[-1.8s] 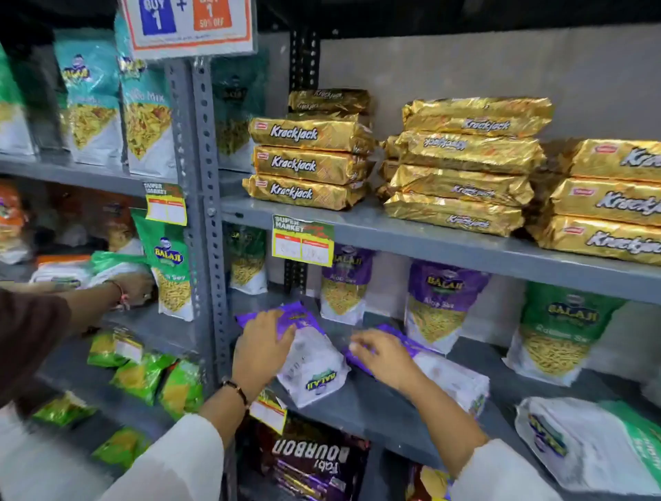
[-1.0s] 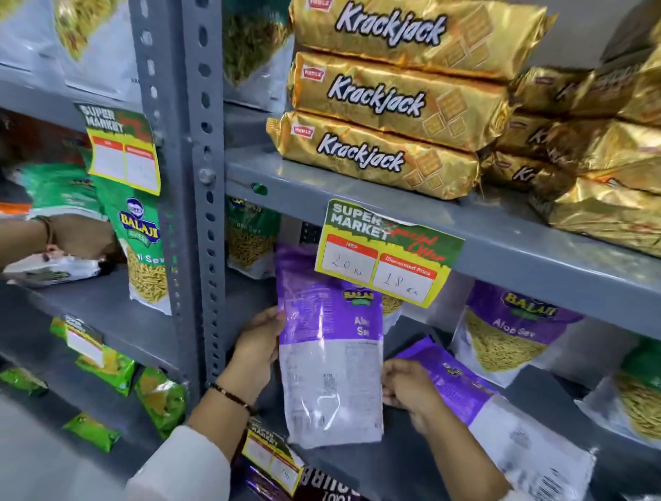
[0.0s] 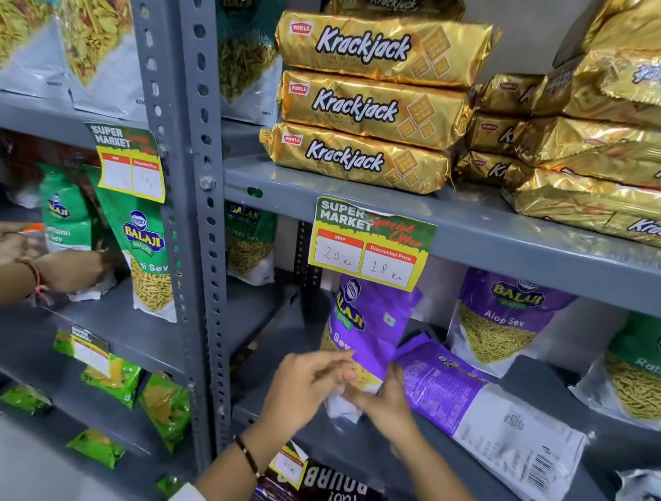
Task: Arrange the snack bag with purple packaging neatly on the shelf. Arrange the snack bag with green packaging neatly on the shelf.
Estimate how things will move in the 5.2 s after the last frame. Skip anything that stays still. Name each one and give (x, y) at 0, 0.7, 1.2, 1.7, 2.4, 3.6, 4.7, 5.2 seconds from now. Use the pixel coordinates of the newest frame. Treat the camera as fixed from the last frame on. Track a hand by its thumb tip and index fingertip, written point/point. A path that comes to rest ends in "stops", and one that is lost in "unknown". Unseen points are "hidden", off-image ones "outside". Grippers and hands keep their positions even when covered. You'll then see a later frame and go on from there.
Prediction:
purple Balaji Aloo Sev bag: (364, 336) (330, 330) stops
purple Balaji Aloo Sev bag: (483, 418) (483, 418) (466, 411) (486, 411) (513, 380) (485, 371) stops
green Balaji Ratlami Sev bag: (640, 486) (640, 486) (640, 486) (640, 486) (640, 486) (640, 486) outside (648, 427)
left hand: (355, 375)/(358, 360) (284, 304)/(286, 322) (440, 402)/(437, 417) (464, 375)/(468, 379) (495, 359)/(485, 348) (636, 436)/(614, 422) outside (639, 465)/(633, 448)
right hand: (331, 397)/(355, 358) (420, 369)/(422, 354) (529, 406)/(534, 415) (577, 451)/(572, 446) (523, 474)/(532, 437) outside outside outside

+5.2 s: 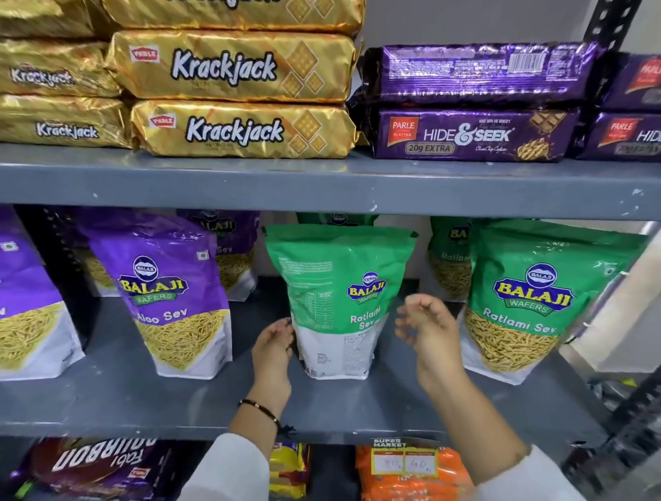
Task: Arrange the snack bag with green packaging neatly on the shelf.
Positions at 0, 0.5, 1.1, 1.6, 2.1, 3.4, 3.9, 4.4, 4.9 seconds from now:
green Balaji Ratlami Sev bag: (339, 300) (348, 310) (348, 298) (334, 299) stops
green Balaji Ratlami Sev bag: (537, 300) (537, 300) (537, 300) (537, 300) (537, 300) (500, 303) (521, 317) stops
left hand: (288, 329)/(291, 318) (341, 365)/(350, 361) (287, 319)/(309, 317) (285, 330)/(281, 328) (459, 342)/(448, 300) (478, 377)/(467, 326) (448, 358)/(458, 345) (293, 361)/(289, 329) (299, 370)/(302, 326)
right hand: (403, 303)/(403, 301) (362, 323)/(360, 298) (373, 297)/(362, 288) (398, 299)/(401, 292) (548, 345)/(559, 332) (548, 362)/(540, 334) (539, 373)/(547, 358) (404, 349)/(397, 329) (377, 343)/(372, 334)

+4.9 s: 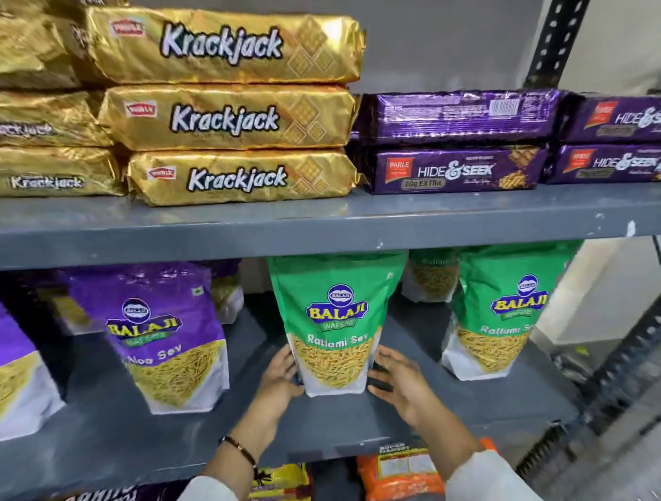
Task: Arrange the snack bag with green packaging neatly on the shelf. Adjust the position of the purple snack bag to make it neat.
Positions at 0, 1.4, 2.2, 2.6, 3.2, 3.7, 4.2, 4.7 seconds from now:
purple Balaji Aloo Sev bag: (23, 382) (23, 382) (23, 382) (23, 382) (23, 382) (23, 382) (23, 382) (14, 350)
purple Balaji Aloo Sev bag: (157, 339) (157, 339) (186, 334) (181, 338) (175, 339) (168, 339) stops
green Balaji Ratlami Sev bag: (335, 322) (365, 322) stops
left hand: (301, 393)/(299, 347) (186, 425)/(193, 404) (140, 406)/(151, 353) (142, 413)/(150, 362) (140, 413)/(147, 361) (113, 416)/(123, 373) outside outside
right hand: (375, 358)/(369, 350) (297, 382)/(295, 375) (218, 367)/(211, 361) (213, 372)/(205, 370) (211, 373)/(207, 366) (213, 389)/(219, 378) (69, 384)/(78, 368) (35, 387)/(27, 383)

